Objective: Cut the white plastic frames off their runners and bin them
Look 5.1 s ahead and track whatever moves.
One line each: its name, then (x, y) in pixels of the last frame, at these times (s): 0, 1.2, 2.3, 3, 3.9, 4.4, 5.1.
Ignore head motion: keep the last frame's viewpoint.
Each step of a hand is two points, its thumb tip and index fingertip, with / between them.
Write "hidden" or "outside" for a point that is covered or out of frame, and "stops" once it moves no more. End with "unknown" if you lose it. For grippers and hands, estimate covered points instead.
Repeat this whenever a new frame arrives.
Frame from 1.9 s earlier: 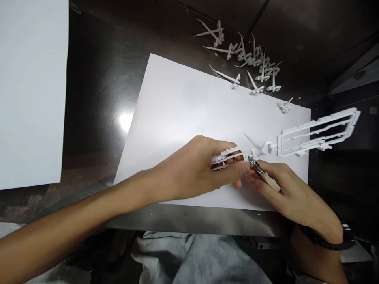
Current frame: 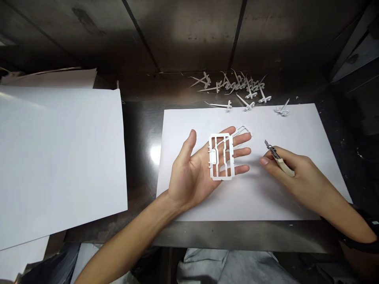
side cutters with cream handles: (278, 159) hidden (283, 140) (290, 143) (276, 136) (345, 125) (363, 125)
white plastic frame: (221, 156) (183, 158) (182, 154) (225, 169) (227, 176) (226, 172) (222, 175)
white plastic frame: (240, 135) (240, 135) (243, 138) (263, 177) (271, 176) (255, 162) (243, 166)
white S-shaped plastic runner: (220, 152) (220, 152) (230, 147) (270, 145) (272, 136) (251, 124) (245, 125)
left hand: (195, 128)/(239, 129) (196, 131)/(188, 160) (185, 130)/(182, 147) (241, 160)/(252, 157) (248, 168)/(266, 160) (248, 161)/(253, 161) (246, 158)/(252, 163)

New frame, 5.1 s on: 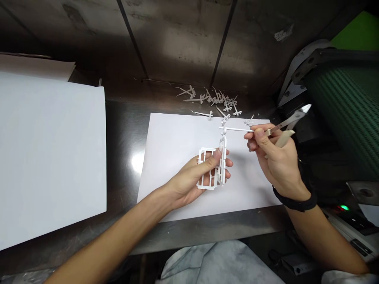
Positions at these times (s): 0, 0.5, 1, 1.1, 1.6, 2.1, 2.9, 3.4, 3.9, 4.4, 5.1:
side cutters with cream handles: (288, 129) (249, 138) (248, 158) (245, 164) (243, 165) (243, 166) (244, 170) (244, 171) (243, 172) (246, 155) (256, 143)
white plastic frame: (207, 168) (202, 161) (199, 154) (200, 156) (203, 158) (204, 157) (206, 160) (206, 161) (205, 161) (202, 154) (204, 164)
white plastic frame: (223, 162) (217, 161) (215, 151) (214, 150) (213, 153) (210, 157) (212, 161) (211, 162) (211, 160) (213, 155) (231, 158)
white S-shaped plastic runner: (224, 128) (221, 136) (226, 134) (228, 138) (230, 144) (231, 145) (233, 150) (234, 152) (235, 153) (243, 121) (243, 121)
left hand: (225, 152)/(230, 158) (223, 154)/(226, 151) (220, 156)/(218, 154) (220, 157)/(220, 156) (222, 157)/(223, 159) (223, 157)/(223, 159) (223, 161)/(224, 164) (224, 163)/(224, 165) (224, 163)/(224, 163) (222, 156)/(218, 156) (204, 142)/(222, 146)
right hand: (253, 130)/(250, 131) (234, 146)/(231, 153) (236, 163)/(242, 166) (234, 168)/(244, 171) (231, 171)/(237, 177) (233, 172)/(237, 181) (233, 175)/(240, 185) (231, 176)/(246, 185) (233, 175)/(244, 182) (230, 161)/(240, 172) (237, 152)/(240, 159)

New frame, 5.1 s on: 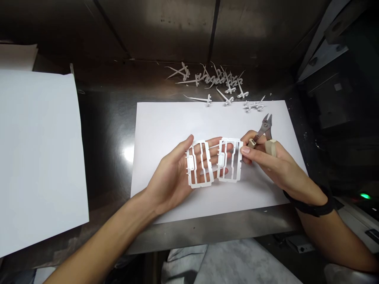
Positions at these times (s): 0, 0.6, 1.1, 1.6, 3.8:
side cutters with cream handles: (265, 136) (258, 136) (257, 135) (258, 135) (323, 142)
white plastic frame: (199, 164) (200, 164) (200, 165) (199, 163) (180, 161)
white plastic frame: (230, 160) (228, 163) (228, 163) (227, 162) outside
left hand: (197, 137)/(222, 141) (198, 139)/(223, 142) (194, 137)/(219, 141) (189, 135)/(218, 140) (190, 136)/(204, 146)
right hand: (239, 149)/(244, 156) (237, 149)/(241, 156) (238, 148)/(242, 159) (237, 147)/(242, 161) (370, 132)/(351, 132)

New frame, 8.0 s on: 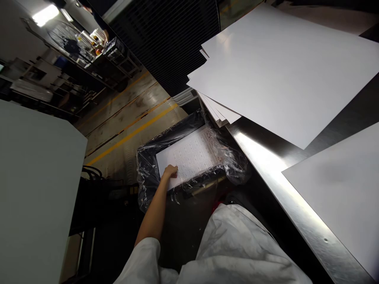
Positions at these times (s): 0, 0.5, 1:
left hand: (184, 169)/(180, 170) (185, 174)/(181, 177) (376, 202)/(368, 194)

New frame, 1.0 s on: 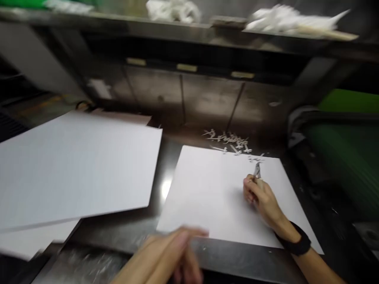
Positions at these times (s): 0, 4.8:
left hand: (197, 217)/(198, 209) (268, 188)/(254, 180)

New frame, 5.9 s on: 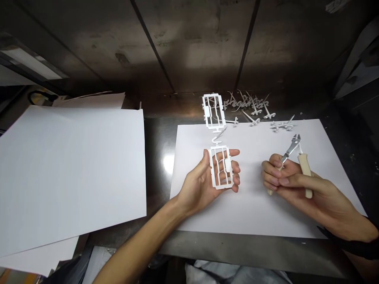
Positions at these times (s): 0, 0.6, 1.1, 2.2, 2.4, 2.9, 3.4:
side cutters with cream handles: (294, 160) (294, 156) (306, 153) (313, 156) (307, 157) (271, 177) (270, 175)
pair of white plastic frames joined by a runner: (217, 139) (226, 143) (236, 148) (229, 143) (231, 143) (241, 153) (240, 153)
left hand: (213, 146)/(240, 153) (211, 148)/(246, 165) (236, 170)/(228, 174) (208, 148)/(244, 156) (210, 148)/(245, 157) (242, 172)/(240, 177) (210, 156)/(239, 176)
right hand: (275, 181)/(279, 168) (279, 163)/(280, 167) (280, 163)/(293, 169) (272, 164)/(288, 175) (273, 162)/(281, 171) (256, 179)/(269, 186) (255, 175)/(279, 187)

